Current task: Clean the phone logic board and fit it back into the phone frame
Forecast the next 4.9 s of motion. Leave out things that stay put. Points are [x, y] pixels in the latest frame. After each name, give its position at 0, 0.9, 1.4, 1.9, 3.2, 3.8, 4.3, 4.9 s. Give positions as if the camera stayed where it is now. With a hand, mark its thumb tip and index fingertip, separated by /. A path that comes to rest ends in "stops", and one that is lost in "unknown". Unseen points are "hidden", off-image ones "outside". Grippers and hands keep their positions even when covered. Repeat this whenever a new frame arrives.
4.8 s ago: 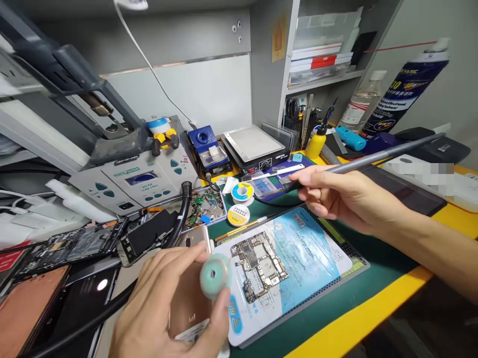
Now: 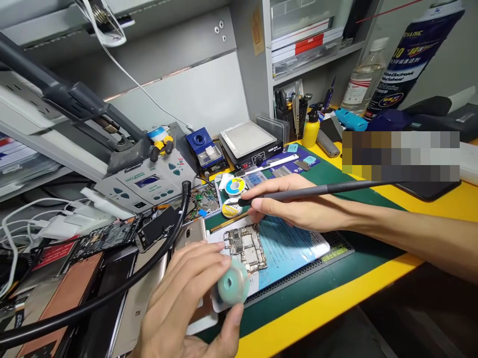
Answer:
grey soldering iron: [295, 195] [295, 191] [303, 185] [312, 208] [312, 219] [302, 218] [310, 220] [312, 222]
round teal desoldering wick spool: [233, 283] [240, 260] [232, 255] [233, 258] [235, 258] [234, 259] [235, 258] [236, 263]
left hand: [216, 288]/[226, 265] [231, 270]/[246, 257] [222, 265]/[235, 249] [224, 268]/[238, 252] [222, 268]/[238, 254] [225, 267]/[238, 251] [224, 264]/[237, 252] [230, 267]/[239, 251]
right hand: [248, 206]/[238, 204] [269, 198]/[283, 204] [281, 216]/[279, 207] [284, 243]/[287, 230] [278, 242]/[282, 247] [263, 270]/[263, 239] [280, 244]/[285, 248] [281, 251]/[283, 249]

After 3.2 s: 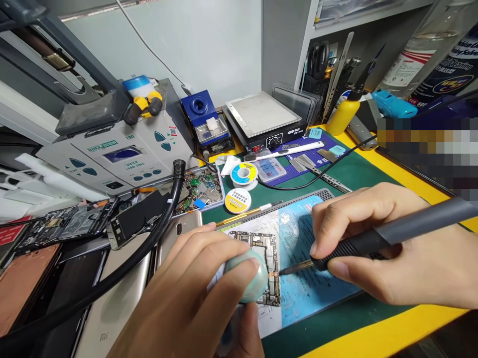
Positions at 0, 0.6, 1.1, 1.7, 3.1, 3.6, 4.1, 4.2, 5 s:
grey soldering iron: [377, 239] [372, 240] [373, 239] [376, 243] [369, 247] [370, 253] [374, 263] [373, 259] [375, 265]
round teal desoldering wick spool: [249, 276] [249, 279] [249, 279] [251, 287] stops
left hand: [228, 288]/[255, 274] [232, 286]/[256, 271] [232, 284]/[254, 273] [241, 288]/[259, 271] [250, 289]/[268, 240] [253, 288]/[266, 241] [254, 289]/[263, 237] [254, 290]/[262, 239] [255, 289]/[261, 241]
right hand: [315, 263]/[320, 270] [301, 311]/[295, 257] [318, 266]/[325, 273] [318, 275]/[322, 273] [300, 315]/[292, 258] [316, 272]/[324, 278] [318, 263]/[324, 278] [320, 260]/[325, 275] [320, 264]/[326, 282]

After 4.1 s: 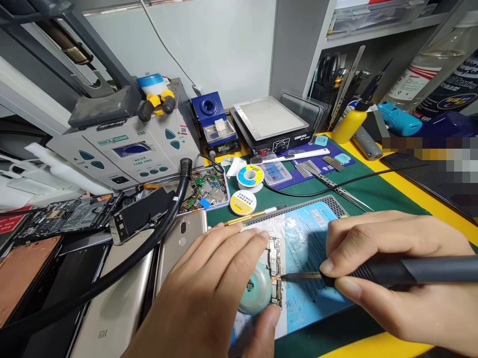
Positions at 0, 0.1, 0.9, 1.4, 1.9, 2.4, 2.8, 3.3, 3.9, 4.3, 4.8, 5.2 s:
grey soldering iron: [384, 271] [384, 267] [385, 274] [387, 278] [385, 277] [386, 275] [387, 272] [388, 262] [387, 257] [386, 257] [386, 272] [387, 273]
left hand: [260, 292]/[271, 240] [260, 293]/[270, 242] [261, 292]/[269, 244] [260, 289]/[269, 240] [260, 289]/[269, 239] [260, 292]/[269, 243] [259, 291]/[268, 247] [247, 301]/[262, 248] [244, 294]/[257, 261] [237, 294]/[260, 271] [238, 291]/[263, 278] [240, 288]/[267, 276]
right hand: [326, 269]/[332, 285] [328, 266]/[333, 282] [327, 270]/[334, 288] [327, 269]/[330, 285] [331, 273]/[335, 289] [328, 270]/[336, 286] [329, 269]/[335, 284] [331, 259]/[337, 276] [337, 257]/[339, 274] [339, 254]/[339, 271] [331, 264]/[332, 282] [329, 266]/[334, 285]

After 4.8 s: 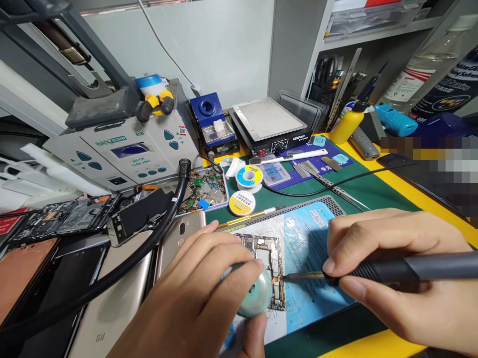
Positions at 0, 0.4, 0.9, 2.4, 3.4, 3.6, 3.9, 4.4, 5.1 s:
grey soldering iron: [384, 271] [386, 271] [388, 270] [392, 274] [395, 277] [395, 281] [396, 281] stops
left hand: [238, 292]/[262, 278] [239, 289]/[267, 276] [237, 284]/[265, 273] [242, 288]/[267, 275] [245, 288]/[268, 271] [243, 292]/[267, 277] [244, 287]/[268, 271] [250, 296]/[268, 279] [250, 292]/[271, 273]
right hand: [330, 264]/[331, 281] [328, 266]/[333, 285] [329, 269]/[333, 286] [328, 269]/[335, 291] [334, 278]/[339, 296] [336, 276]/[338, 295] stops

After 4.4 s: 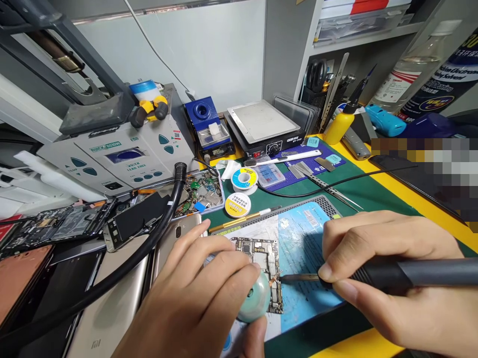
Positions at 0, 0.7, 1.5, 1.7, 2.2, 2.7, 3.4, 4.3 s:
grey soldering iron: [382, 274] [381, 275] [379, 273] [379, 273] [383, 178] [324, 121] [205, 85] [200, 111]
round teal desoldering wick spool: [254, 295] [255, 297] [255, 297] [255, 297] [236, 289] [158, 214] [138, 217] hidden
left hand: [245, 297]/[261, 280] [245, 293]/[264, 274] [258, 295]/[272, 269] [240, 297]/[261, 280] [230, 300]/[244, 270] [146, 207]/[167, 191] [89, 193]/[142, 183] [232, 278]/[230, 247]
right hand: [329, 270]/[330, 290] [328, 273]/[329, 293] [329, 269]/[333, 292] [327, 270]/[333, 295] [316, 191]/[329, 201] [268, 126]/[266, 131] [176, 93]/[191, 93] [255, 163]/[253, 163]

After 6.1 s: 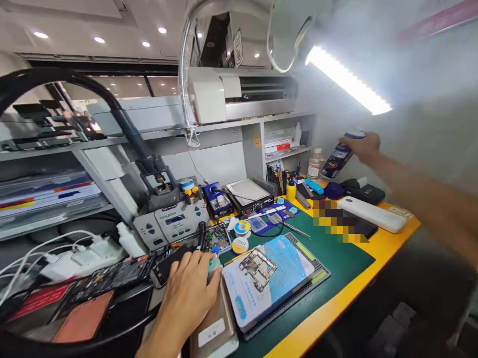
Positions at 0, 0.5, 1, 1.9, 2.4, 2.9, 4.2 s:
round teal desoldering wick spool: [214, 264] [210, 267] [205, 271] [208, 273] [210, 274] stops
dark blue cleaner spray can with red straw: [340, 156] hidden hidden outside outside outside outside
left hand: [216, 268]/[212, 261] [234, 276]/[236, 259] [250, 289]/[253, 268] [215, 257]/[219, 245] [218, 260]/[222, 249] stops

